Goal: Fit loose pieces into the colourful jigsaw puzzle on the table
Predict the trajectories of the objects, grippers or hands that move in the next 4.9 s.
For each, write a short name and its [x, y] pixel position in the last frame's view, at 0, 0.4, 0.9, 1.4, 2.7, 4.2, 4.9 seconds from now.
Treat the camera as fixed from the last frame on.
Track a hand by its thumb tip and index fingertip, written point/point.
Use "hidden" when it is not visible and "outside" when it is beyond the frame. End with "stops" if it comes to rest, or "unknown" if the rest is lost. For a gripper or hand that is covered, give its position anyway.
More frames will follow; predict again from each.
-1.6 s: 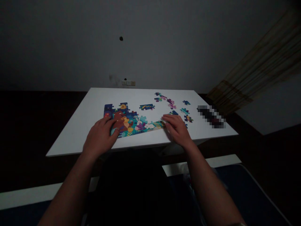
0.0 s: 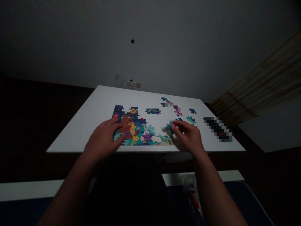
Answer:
pink and teal puzzle piece: [170, 129] [149, 122] [149, 122] [149, 122] [151, 125] [158, 122] [143, 118]
right hand: [173, 126]/[171, 123] [148, 119]/[146, 118] [149, 120]/[147, 120] [149, 120]/[146, 120] [151, 123]/[149, 122] [158, 121]/[157, 118] [142, 116]/[140, 116]

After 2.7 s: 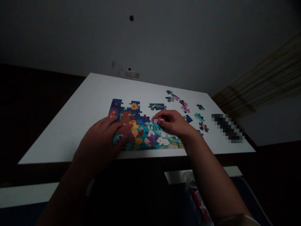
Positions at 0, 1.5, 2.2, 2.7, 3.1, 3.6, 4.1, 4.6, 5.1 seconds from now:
pink and teal puzzle piece: [156, 123] [165, 121] [145, 114] [155, 112] [155, 114] [155, 114] [154, 113] [152, 113] [153, 112]
right hand: [157, 122]/[154, 121] [167, 120]/[165, 116] [146, 112]/[143, 112] [155, 110]/[152, 108] [157, 117]/[151, 110] [158, 118]/[151, 110] [158, 118]/[151, 112] [156, 116]/[151, 113] [155, 113]/[150, 111]

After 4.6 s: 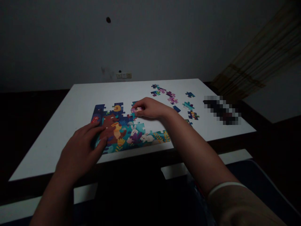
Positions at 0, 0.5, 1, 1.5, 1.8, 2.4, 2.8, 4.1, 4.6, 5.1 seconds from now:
pink and teal puzzle piece: [135, 112] [135, 111] [150, 120] stops
purple and green puzzle piece: [155, 94] [155, 94] [155, 94] [155, 94] [155, 94] [155, 94] [155, 94] [156, 95] [159, 121] [157, 126]
left hand: [107, 136]/[105, 128] [107, 137]/[104, 129] [106, 138]/[105, 129] [103, 140]/[105, 131] [104, 137]/[103, 128] [104, 138]/[104, 129] [104, 139]/[104, 129] [104, 138]/[107, 128] [103, 140]/[104, 131] [102, 141]/[104, 131]
right hand: [136, 115]/[133, 113] [136, 112]/[132, 111] [158, 118]/[155, 113] [193, 124]/[184, 122] [190, 123]/[184, 121] [166, 117]/[165, 112] [171, 122]/[165, 117] [156, 97]/[153, 94] [160, 115]/[159, 113] [160, 124]/[156, 120]

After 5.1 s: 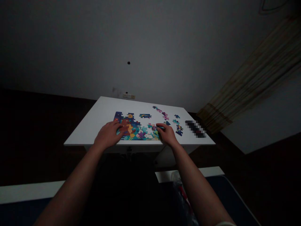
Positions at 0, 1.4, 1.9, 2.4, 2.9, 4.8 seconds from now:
right hand: [158, 128]/[156, 126] [160, 133]/[154, 131] [160, 134]/[152, 127] [156, 131]/[153, 127] [166, 132]/[161, 130] [172, 133]/[170, 135]

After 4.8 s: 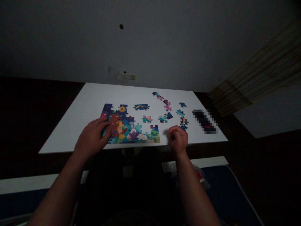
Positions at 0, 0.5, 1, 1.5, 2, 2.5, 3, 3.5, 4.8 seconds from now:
turquoise puzzle piece: [181, 113] [181, 113] [181, 113] [181, 113] [181, 113] [181, 113] [179, 112] [176, 111] [146, 130]
right hand: [172, 132]/[169, 135] [172, 132]/[169, 136] [170, 132]/[167, 137] [169, 132]/[166, 136] [168, 132]/[164, 136] [168, 133]/[163, 136] [179, 114]/[181, 110] [177, 111]/[177, 108] [148, 130]/[143, 129]

